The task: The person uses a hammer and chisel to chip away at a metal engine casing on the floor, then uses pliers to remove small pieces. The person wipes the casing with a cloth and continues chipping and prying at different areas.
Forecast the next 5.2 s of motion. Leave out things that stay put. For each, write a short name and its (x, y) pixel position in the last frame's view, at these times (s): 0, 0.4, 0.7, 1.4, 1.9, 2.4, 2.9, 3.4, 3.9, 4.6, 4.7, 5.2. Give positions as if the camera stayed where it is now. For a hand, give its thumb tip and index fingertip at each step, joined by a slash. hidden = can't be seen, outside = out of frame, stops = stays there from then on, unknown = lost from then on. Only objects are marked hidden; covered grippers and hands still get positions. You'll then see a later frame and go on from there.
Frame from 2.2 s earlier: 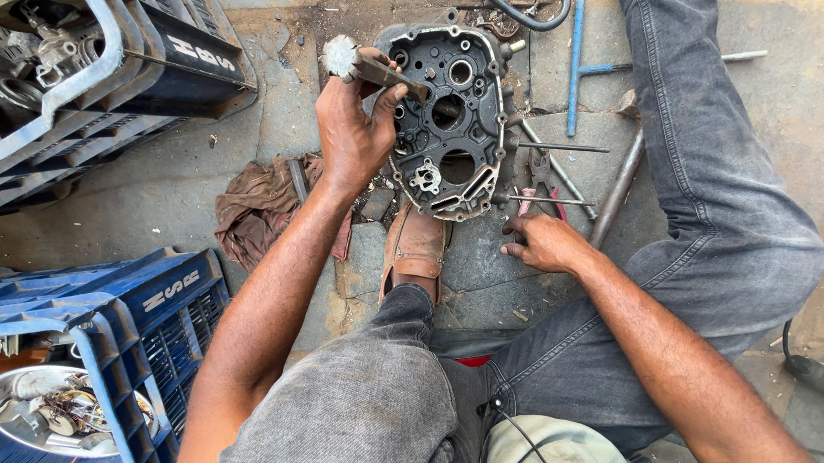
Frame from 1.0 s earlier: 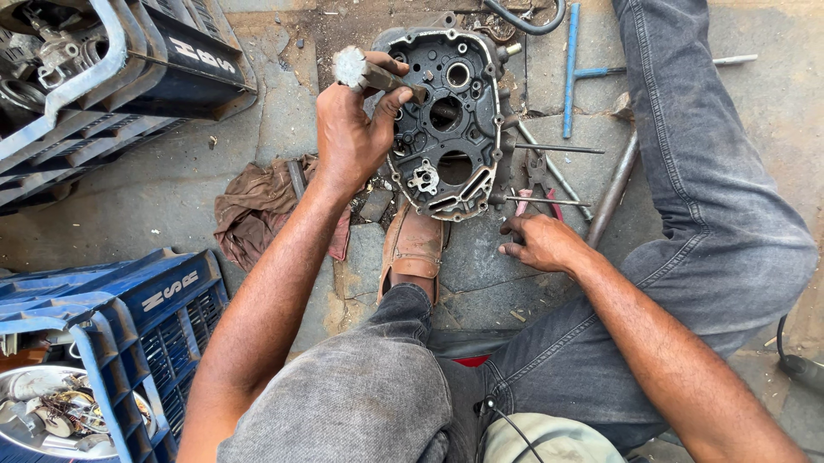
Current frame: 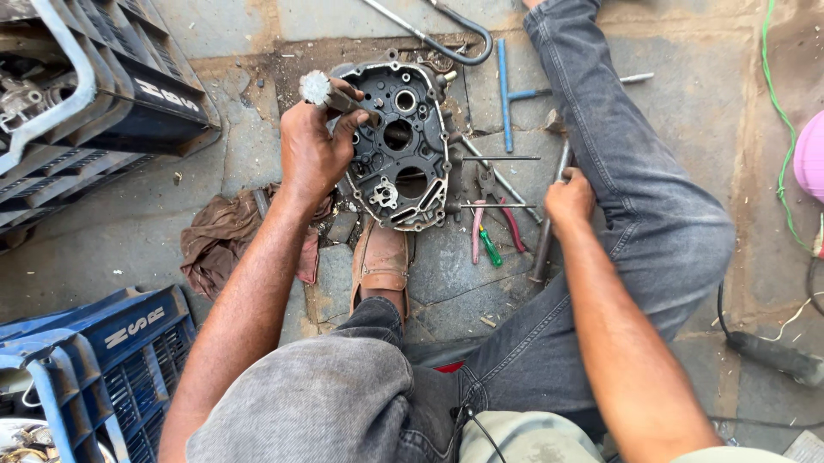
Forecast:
long steel chisel with mushroomed head: (341, 102) (342, 99) (340, 95) (354, 100) (356, 107) hidden hidden hidden (379, 96) (348, 80) (349, 81) (334, 77)
metal-handled hammer: (555, 195) (574, 185) (579, 176) (528, 251) (500, 236) (405, 191) (393, 204) (396, 189) outside (476, 218) (477, 225) (511, 238)
left hand: (366, 112)/(353, 94) (362, 108)/(349, 91) (364, 107)/(351, 97) (366, 111)/(355, 88) (370, 117)/(365, 86) (369, 121)/(368, 80) (357, 119)/(361, 74) (366, 121)/(362, 73) (374, 118)/(364, 79) (371, 98)/(355, 68) (373, 95)/(356, 68) (363, 84)/(347, 70)
right hand: (562, 184)/(566, 171) (556, 194)/(567, 191) (569, 180)/(566, 187) (524, 267)/(513, 247) (493, 252)/(510, 186) (450, 191)/(404, 125) (435, 214)/(418, 119) (441, 195)/(435, 133) outside/(765, 194) (514, 192)/(501, 215) (514, 199)/(502, 220) (536, 222)/(529, 243)

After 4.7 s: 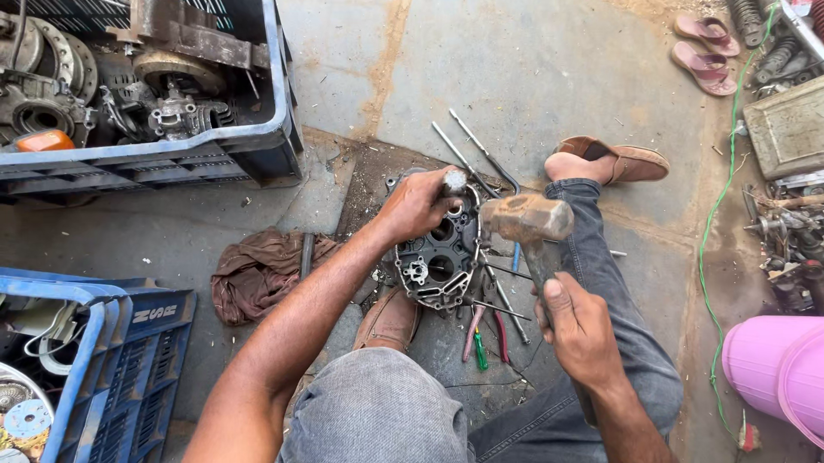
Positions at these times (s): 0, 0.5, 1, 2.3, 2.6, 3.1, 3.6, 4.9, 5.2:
long steel chisel with mushroomed head: (448, 189) (435, 183) (447, 201) (427, 189) (430, 187) (429, 193) (428, 198) (403, 127) (342, 149)
metal-handled hammer: (543, 277) (545, 305) (541, 269) (559, 294) (548, 306) (493, 231) (700, 232) (510, 331) (500, 343)
left hand: (459, 202)/(455, 184) (451, 194)/(443, 184) (449, 208)/(456, 180) (447, 197)/(444, 179) (448, 195)/(442, 177) (446, 205)/(453, 176) (446, 207)/(448, 187) (389, 145)/(386, 138) (335, 167)/(327, 157)
right hand: (552, 280)/(532, 298) (551, 309)/(537, 328) (544, 279)/(529, 290) (566, 297)/(543, 314) (552, 305)/(531, 321) (497, 243)/(502, 252) (546, 249)/(548, 256) (499, 351)/(507, 358) (494, 360)/(505, 367)

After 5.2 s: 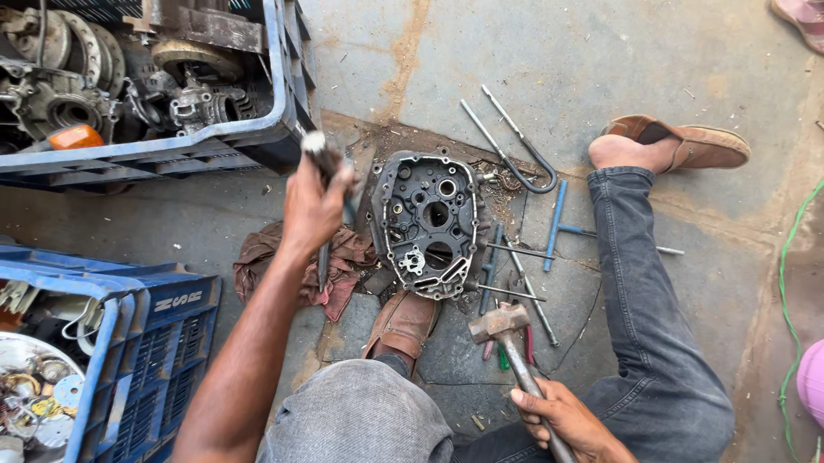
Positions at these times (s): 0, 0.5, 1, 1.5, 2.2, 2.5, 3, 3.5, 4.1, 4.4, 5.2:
long steel chisel with mushroomed head: (332, 176) (352, 298) (377, 271) stops
metal-handled hammer: (523, 373) (506, 388) (506, 385) (504, 388) (503, 391) (503, 378) (511, 381) (517, 384) (516, 406) (502, 374) (508, 365)
metal engine casing: (426, 224) (426, 224) (431, 227) (461, 231) (460, 234) (466, 233) (454, 250) (464, 220) stops
left hand: (348, 175)/(342, 163) (360, 276)/(340, 267) (408, 252)/(371, 234) (431, 256)/(402, 233) (425, 254)/(395, 232) (431, 250)/(402, 227) (428, 251)/(404, 230) (382, 262)/(363, 248) (362, 249)/(346, 239) (324, 264)/(316, 256) (342, 238)/(320, 227)
right hand: (514, 393)/(526, 400) (493, 394)/(505, 402) (490, 396)/(505, 402) (487, 394)/(502, 399) (485, 386)/(500, 393) (484, 377)/(496, 385) (684, 146)/(696, 136) (488, 366)/(494, 374) (490, 381)/(501, 394) (480, 360)/(494, 371) (490, 359)/(501, 366)

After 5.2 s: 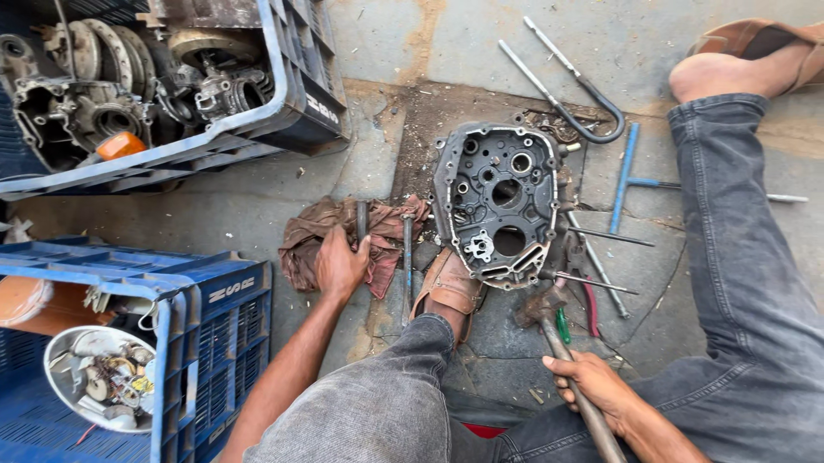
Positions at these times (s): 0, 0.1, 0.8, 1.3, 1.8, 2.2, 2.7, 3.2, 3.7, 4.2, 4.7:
long steel chisel with mushroomed head: (408, 268) (408, 268) (408, 268) (408, 268) (408, 268) (408, 268) (408, 268) (408, 268) (408, 268) (407, 263) (394, 195)
metal-handled hammer: (566, 367) (568, 365) (578, 372) (579, 381) (579, 383) (583, 381) (583, 384) (593, 387) (586, 380) (587, 385) (593, 389)
left hand: (366, 238)/(342, 229) (372, 236)/(343, 233) (365, 242)/(346, 241) (366, 252)/(346, 242) (350, 284)/(350, 263) (351, 275)/(343, 271) (349, 276)/(341, 270) (355, 259)/(329, 269) (389, 267)/(380, 266) (418, 274)/(402, 274) (416, 209)/(407, 196)

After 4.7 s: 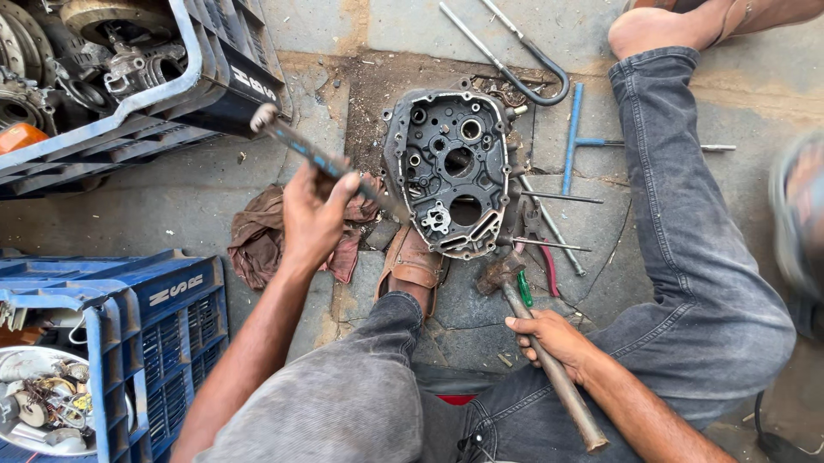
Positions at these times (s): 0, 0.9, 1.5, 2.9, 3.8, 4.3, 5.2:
long steel chisel with mushroomed head: (331, 166) (388, 137) (381, 139) (421, 77) (308, 139) (289, 259) (301, 251)
metal-handled hammer: (543, 346) (543, 341) (542, 341) (539, 341) (526, 326) (535, 329) (552, 338)
left hand: (355, 179)/(345, 167) (413, 143)/(401, 131) (403, 144)/(390, 130) (436, 98)/(419, 76) (344, 155)/(331, 155) (307, 253)/(283, 254) (352, 259)/(338, 249)

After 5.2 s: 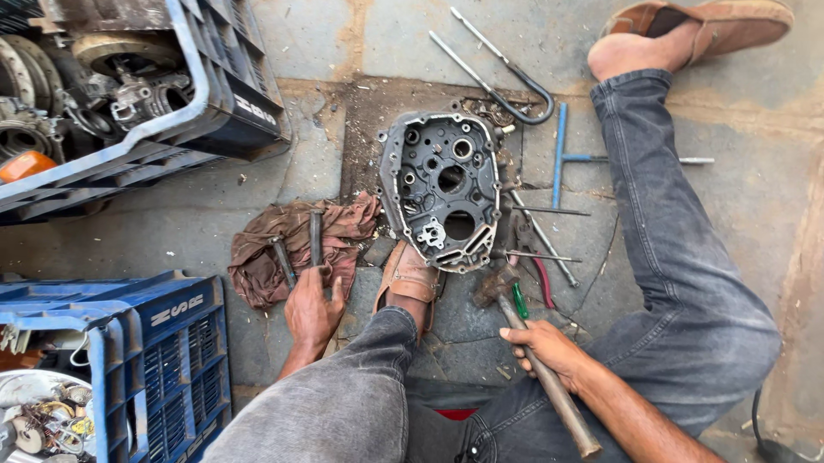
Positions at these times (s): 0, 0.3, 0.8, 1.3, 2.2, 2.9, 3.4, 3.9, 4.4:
metal-handled hammer: (533, 354) (526, 356) (518, 366) (525, 369) stops
pink-handled pliers: (525, 255) (525, 255) (525, 255) (525, 255) (523, 249) (542, 300) (573, 311) (482, 286) (493, 271)
thin silver metal rod: hidden hidden hidden hidden (341, 233) (367, 183) (408, 188) (464, 213) (469, 237)
left hand: (340, 280)/(326, 271) (364, 279)/(351, 267) (380, 243)/(372, 225) (375, 222)/(377, 211) (312, 240)/(309, 236) (355, 227)/(367, 225) (407, 235)/(414, 234) (439, 263)/(444, 257) (433, 274)/(440, 271)
right hand: (500, 332)/(516, 340) (495, 343)/(509, 344) (485, 324)/(515, 311) (485, 296)/(494, 290) (502, 263)/(542, 248) (539, 296)/(539, 291) (554, 355)/(565, 310) (482, 338)/(478, 295) (492, 313)/(503, 276)

